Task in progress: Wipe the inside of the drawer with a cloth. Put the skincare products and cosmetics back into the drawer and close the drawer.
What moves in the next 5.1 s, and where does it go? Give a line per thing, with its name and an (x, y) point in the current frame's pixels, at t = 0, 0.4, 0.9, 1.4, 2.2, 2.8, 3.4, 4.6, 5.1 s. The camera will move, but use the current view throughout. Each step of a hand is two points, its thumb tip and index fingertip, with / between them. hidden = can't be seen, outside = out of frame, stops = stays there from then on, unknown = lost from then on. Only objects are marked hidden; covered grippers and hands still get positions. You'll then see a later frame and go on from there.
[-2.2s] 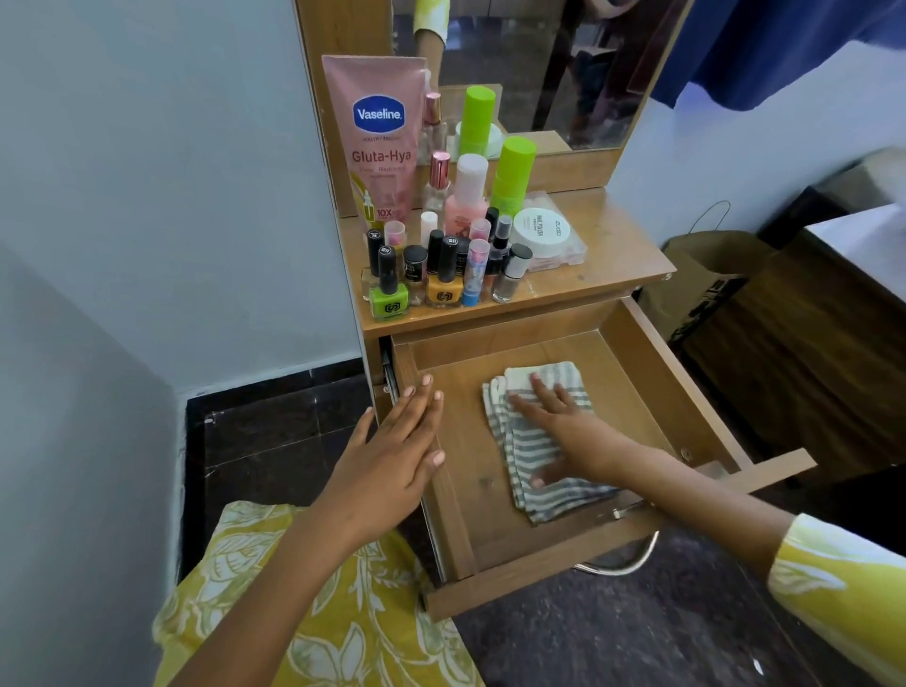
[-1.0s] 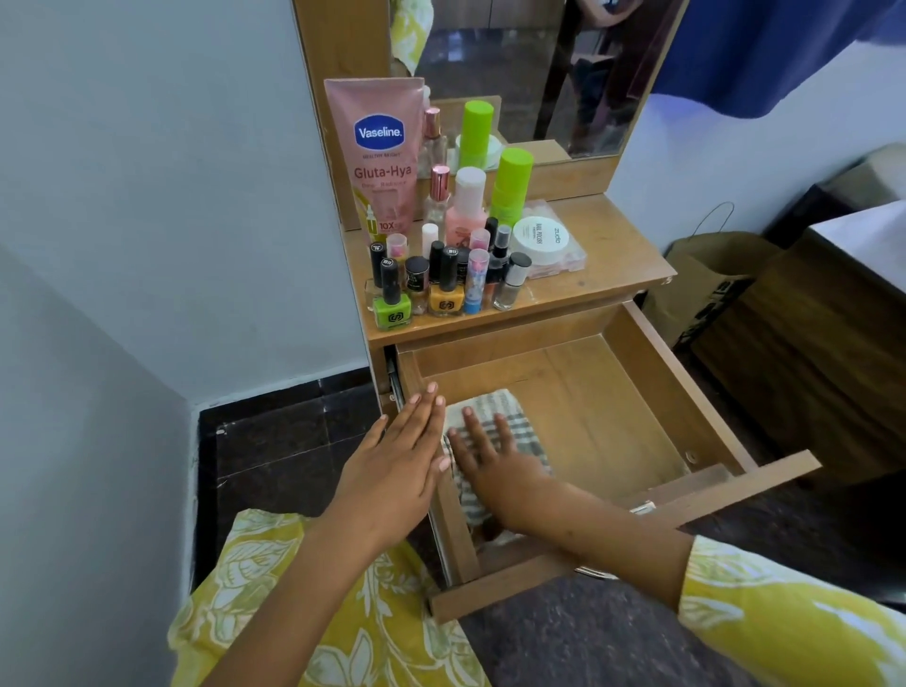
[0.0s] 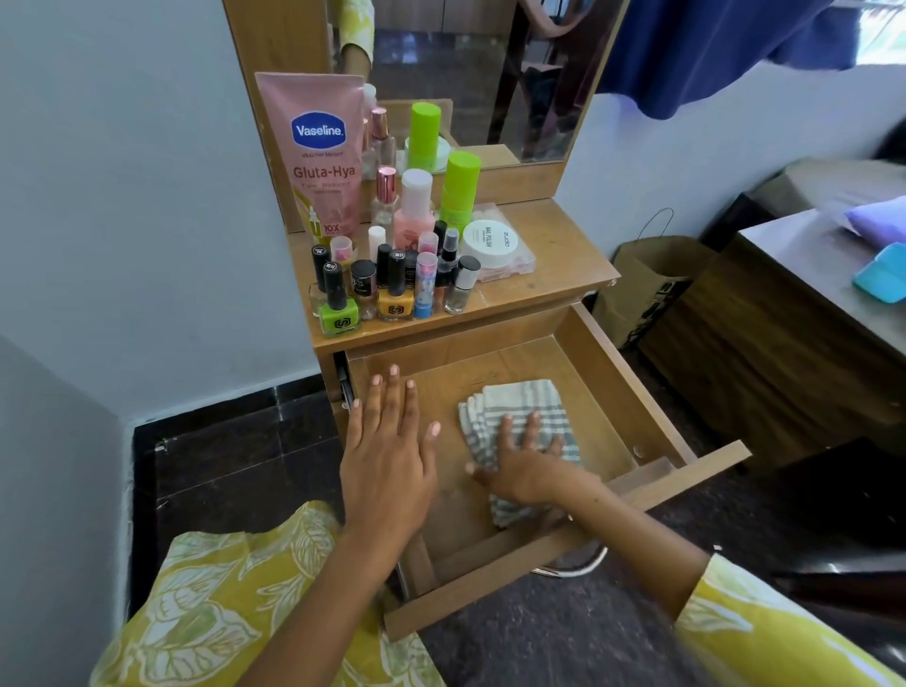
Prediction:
striped cloth: (520, 439) (526, 439) (553, 405) (560, 422) (574, 432) (543, 382) (562, 394) (553, 237) (553, 237)
left hand: (433, 419)/(407, 385) (430, 422)/(406, 388) (430, 422)/(405, 389) (426, 420)/(403, 386) (427, 423)/(409, 391) (434, 421)/(414, 393) (488, 354)/(500, 290) (437, 387)/(437, 335) (342, 304)/(324, 251)
right hand: (468, 463)/(508, 414) (452, 472)/(503, 418) (492, 419)/(535, 371) (499, 425)/(549, 382) (485, 418)/(581, 395) (493, 384)/(521, 346) (552, 366)/(545, 377) (522, 313)/(514, 313) (391, 343)/(383, 339)

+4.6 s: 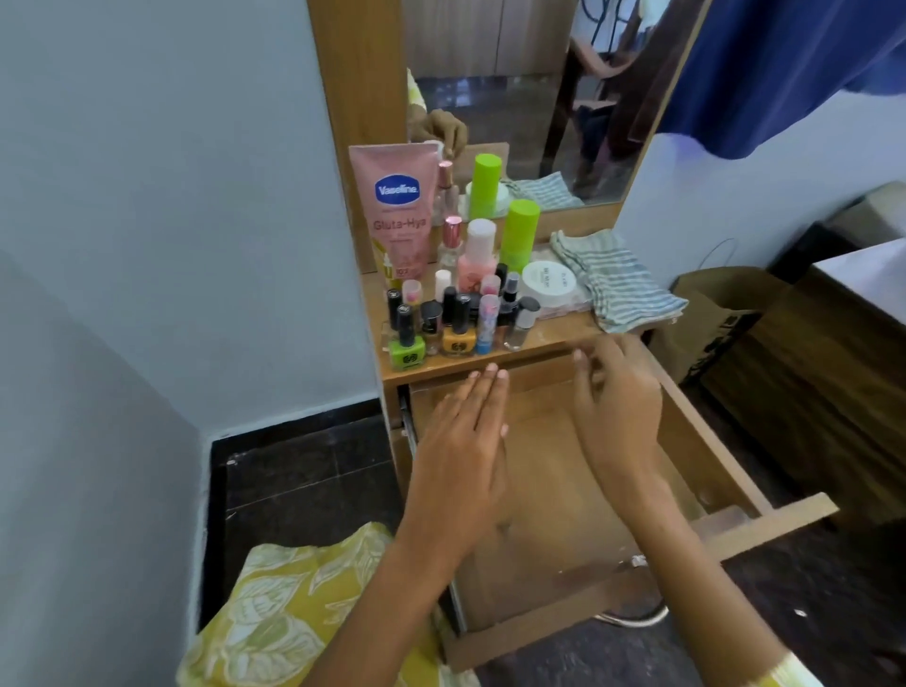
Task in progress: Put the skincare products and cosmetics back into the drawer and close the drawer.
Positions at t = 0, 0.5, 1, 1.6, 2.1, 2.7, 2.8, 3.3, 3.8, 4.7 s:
green nail polish bottle: (406, 341) (409, 335) (457, 383) (445, 408) stops
beige nail polish bottle with black cap: (394, 317) (394, 317) (394, 317) (399, 322) (436, 382) (469, 405) (460, 410) stops
orange nail polish bottle: (459, 330) (459, 330) (459, 330) (459, 330) (459, 330) (459, 330) (459, 330) (466, 335) (468, 373) (473, 406)
left hand: (501, 423)/(501, 372) (415, 342)/(401, 294) (446, 364)/(426, 307) (411, 339)/(386, 308) (439, 406)/(433, 375) (414, 376)/(410, 352) (416, 372)/(412, 348) (458, 327)/(455, 279) (470, 364)/(466, 344) (419, 359)/(408, 311)
right hand: (584, 353)/(576, 352) (459, 379)/(452, 375) (449, 391)/(457, 376) (457, 420)/(444, 411) (430, 416)/(437, 377) (466, 409)/(474, 407) (473, 409)/(470, 406) (491, 413)/(480, 398) (456, 395)/(465, 350) (499, 429)/(490, 420)

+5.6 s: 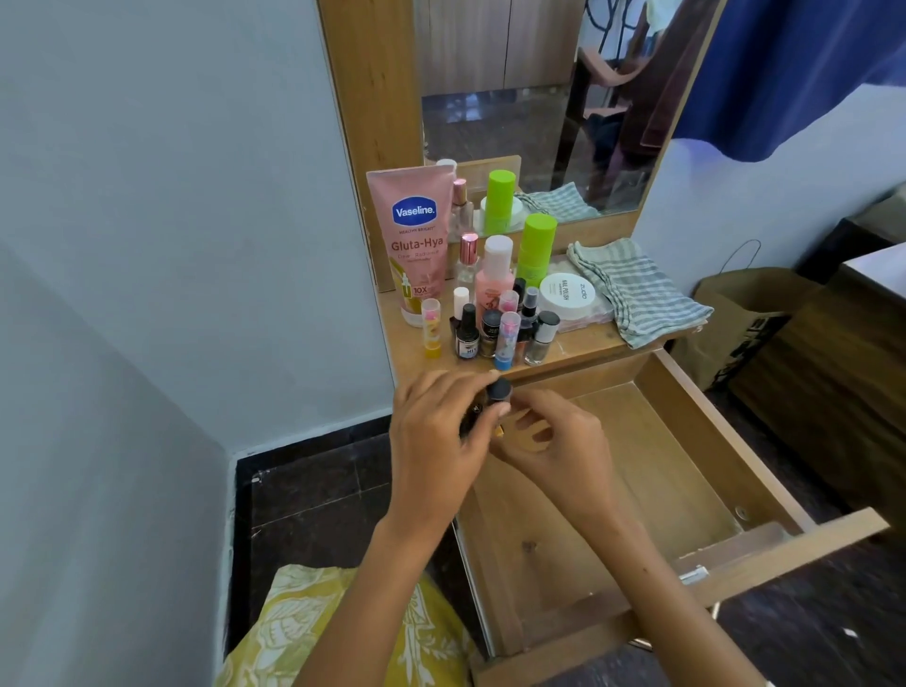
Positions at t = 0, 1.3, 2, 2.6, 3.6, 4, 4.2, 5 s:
black nail polish bottle with label: (467, 333) (470, 331) (491, 414) (478, 464) stops
dark nail polish with white cap: (460, 307) (460, 307) (460, 307) (460, 307) (471, 351) (475, 368) (495, 416) (492, 452)
left hand: (506, 398)/(492, 369) (467, 352)/(456, 301) (505, 409)/(494, 378) (443, 403)/(443, 375) (461, 333)/(466, 295) (475, 362)/(472, 359) (502, 406)/(496, 395) (445, 421)/(446, 381)
right hand: (487, 439)/(496, 406) (529, 441)/(519, 428) (481, 430)/(486, 410) (476, 473)/(476, 450) (488, 445)/(483, 444) (479, 430)/(493, 410) (481, 433)/(484, 406) (520, 470)/(496, 454)

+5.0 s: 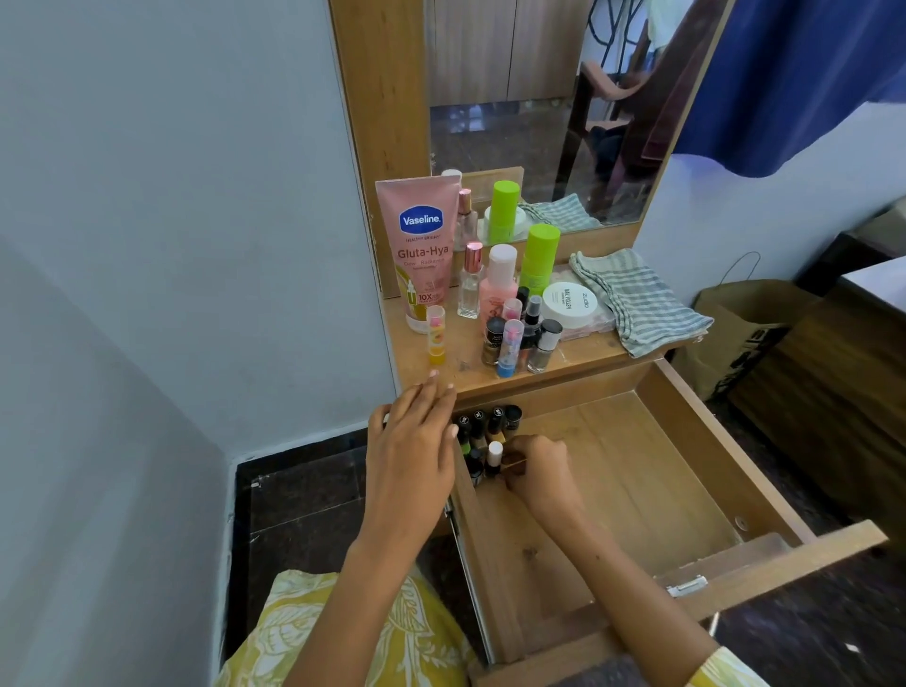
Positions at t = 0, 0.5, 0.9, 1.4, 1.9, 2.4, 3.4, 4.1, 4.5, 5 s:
blue lip balm with pink cap: (510, 347) (505, 354) (501, 360) (442, 353) stops
glitter nail polish with wide black cap: (493, 340) (493, 340) (493, 340) (493, 340) (493, 340) (493, 340) (535, 424) (515, 457) stops
left hand: (448, 427)/(450, 388) (516, 357)/(513, 310) (495, 350)/(490, 336) (443, 337)/(435, 318) (447, 345)/(447, 310) (482, 352)/(485, 303) (511, 426)/(508, 399) (499, 497)/(480, 464) (526, 471)/(510, 444) (530, 482)/(517, 456)
right hand: (521, 477)/(498, 461) (528, 434)/(519, 420) (522, 431)/(514, 420) (517, 434)/(510, 419) (514, 436)/(506, 421) (514, 434)/(507, 420) (515, 437)/(524, 421) (530, 471)/(512, 456) (553, 424)/(550, 411) (545, 368)/(562, 322)

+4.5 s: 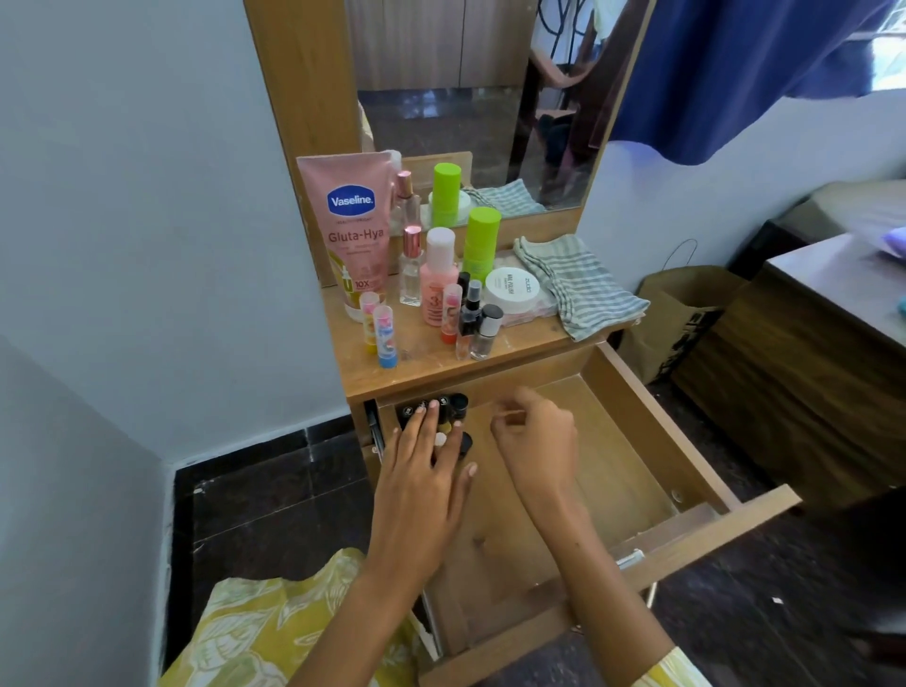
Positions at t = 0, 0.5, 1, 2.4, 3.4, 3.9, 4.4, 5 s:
clear bottle with silver cap: (486, 331) (485, 333) (503, 408) (473, 439) stops
peach lip gloss with black cap: (466, 334) (466, 334) (466, 334) (467, 336) (424, 337) stops
small dark spray bottle: (471, 306) (471, 306) (471, 306) (471, 306) (471, 306) (470, 312) (439, 316) (437, 318)
left hand: (469, 460)/(454, 433) (474, 471)/(462, 445) (468, 472)/(458, 447) (442, 442)/(422, 384) (425, 454)/(418, 382) (424, 455)/(417, 381) (431, 459)/(417, 385) (431, 458)/(418, 383)
right hand: (497, 411)/(494, 397) (487, 354)/(502, 307) (495, 410)/(507, 382) (456, 351)/(473, 347) (421, 358)/(428, 348) (454, 330)/(479, 308) (431, 336)/(441, 316) (476, 313)/(477, 256)

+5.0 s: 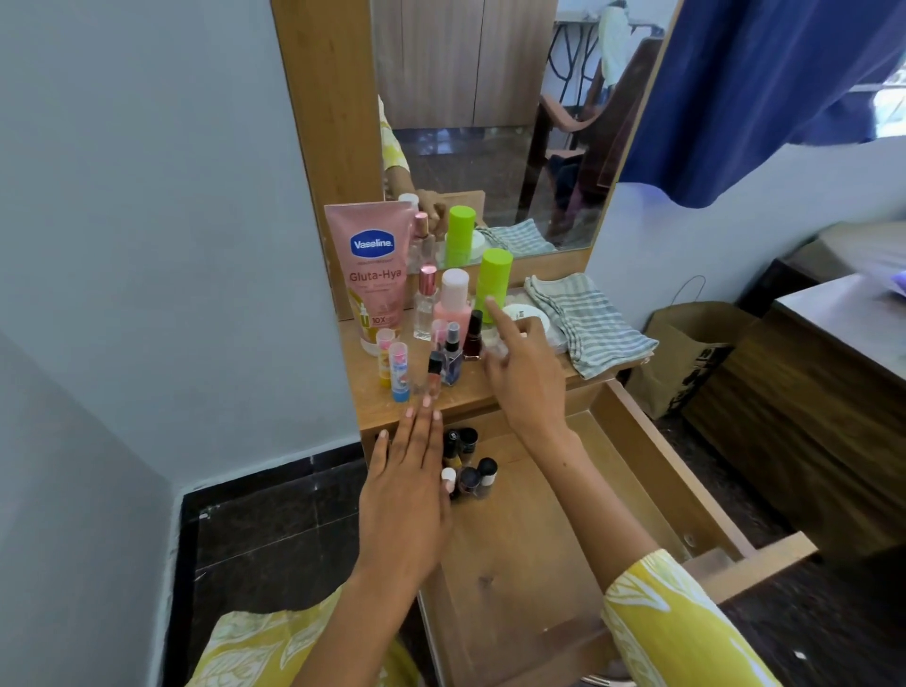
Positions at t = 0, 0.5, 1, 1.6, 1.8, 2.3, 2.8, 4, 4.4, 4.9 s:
blue lip balm with pink cap: (399, 371) (399, 371) (399, 371) (399, 371) (399, 371) (399, 371) (399, 371) (469, 453) (464, 510) (460, 515)
peach lip gloss with black cap: (433, 374) (433, 374) (433, 374) (433, 374) (433, 378) (458, 501) (440, 513) hidden (440, 516) (440, 516)
dark red nail polish bottle: (473, 334) (498, 386) (503, 471) hidden hidden hidden (502, 464) stops
yellow lip balm with pink cap: (385, 357) (385, 357) (385, 357) (385, 357) (385, 357) (385, 357) (385, 357) (385, 357) (386, 357) (405, 367)
left hand: (440, 493)/(430, 417) (443, 498)/(432, 418) (444, 466)/(429, 396) (407, 484)/(394, 436) (402, 490)/(396, 443) (399, 493)/(395, 432) (398, 476)/(394, 416) (475, 455)/(474, 433) (400, 372)/(377, 321) (409, 368)/(404, 343)
right hand: (487, 349)/(490, 295) (500, 387)/(511, 376) (512, 472)/(504, 456) (436, 411)/(440, 362) (427, 399)/(437, 365) (452, 499)/(449, 479) (441, 513)/(429, 495) (454, 469)/(460, 462) (461, 506)/(464, 513) (474, 523)/(465, 510)

